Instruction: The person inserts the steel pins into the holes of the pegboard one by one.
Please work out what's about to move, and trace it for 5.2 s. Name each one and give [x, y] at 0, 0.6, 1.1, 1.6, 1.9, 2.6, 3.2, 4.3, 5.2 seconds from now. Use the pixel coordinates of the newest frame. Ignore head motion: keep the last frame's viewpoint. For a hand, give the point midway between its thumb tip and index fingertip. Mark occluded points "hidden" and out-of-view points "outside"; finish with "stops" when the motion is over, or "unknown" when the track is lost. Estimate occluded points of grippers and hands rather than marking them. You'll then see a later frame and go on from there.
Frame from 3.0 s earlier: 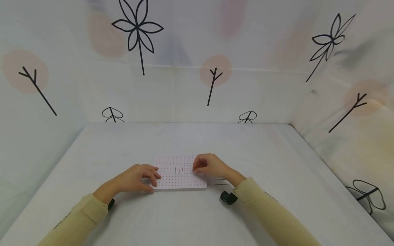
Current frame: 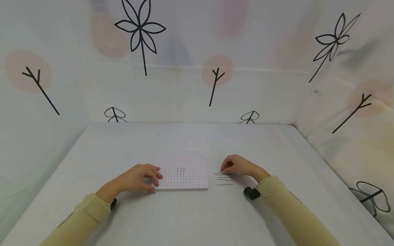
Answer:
thin steel pin: [224, 171] [225, 171] [224, 169] [220, 163] [214, 165] [205, 168] [199, 168] [185, 171] [181, 172]
right hand: [228, 172] [228, 171] [228, 168] [223, 164] [219, 165] [212, 168] [205, 170] [191, 174] [187, 174]

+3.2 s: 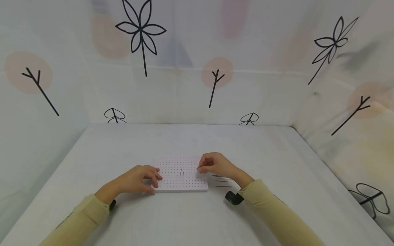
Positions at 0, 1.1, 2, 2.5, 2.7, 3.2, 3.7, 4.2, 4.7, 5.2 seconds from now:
thin steel pin: [198, 169] [185, 172] [180, 173] [180, 174] [179, 174] stops
right hand: [205, 171] [191, 175] [186, 175] [186, 176] [185, 176] [182, 176] [186, 175] [194, 175] [206, 175] [215, 174]

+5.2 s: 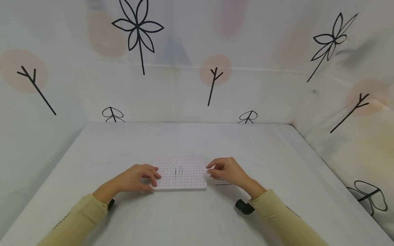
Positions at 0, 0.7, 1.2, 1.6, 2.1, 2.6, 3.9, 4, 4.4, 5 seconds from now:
thin steel pin: hidden hidden [223, 175] [223, 175] [224, 173] [223, 172] [210, 167] [208, 167] [202, 169] [195, 170]
right hand: [213, 173] [222, 172] [225, 174] [227, 173] [228, 173] [228, 171] [216, 167] [215, 167] [209, 169] [201, 171]

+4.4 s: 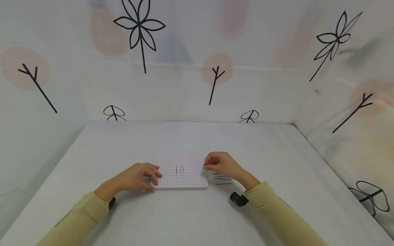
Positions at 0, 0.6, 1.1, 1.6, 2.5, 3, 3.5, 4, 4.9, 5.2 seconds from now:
thin steel pin: [203, 169] [196, 170] [189, 170] [183, 172] stops
right hand: [210, 168] [202, 170] [195, 172] [190, 173] [188, 174] [186, 175] [193, 172] [206, 172] [224, 171] [226, 172]

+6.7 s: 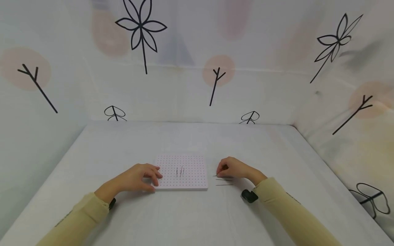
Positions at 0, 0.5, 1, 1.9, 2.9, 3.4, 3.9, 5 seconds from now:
thin steel pin: [220, 176] [220, 173] [215, 167] [205, 166] [193, 168] [188, 169] [183, 171] [183, 170]
right hand: [224, 176] [224, 175] [221, 169] [211, 167] [199, 170] [194, 171] [190, 172] [190, 171]

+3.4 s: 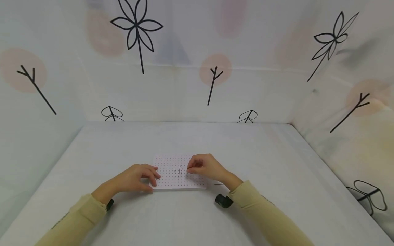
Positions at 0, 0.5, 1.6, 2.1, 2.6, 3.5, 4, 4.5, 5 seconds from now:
right hand: [193, 172] [189, 173] [189, 172] [188, 175] [191, 174] [205, 173] [214, 173] [221, 174] [225, 176]

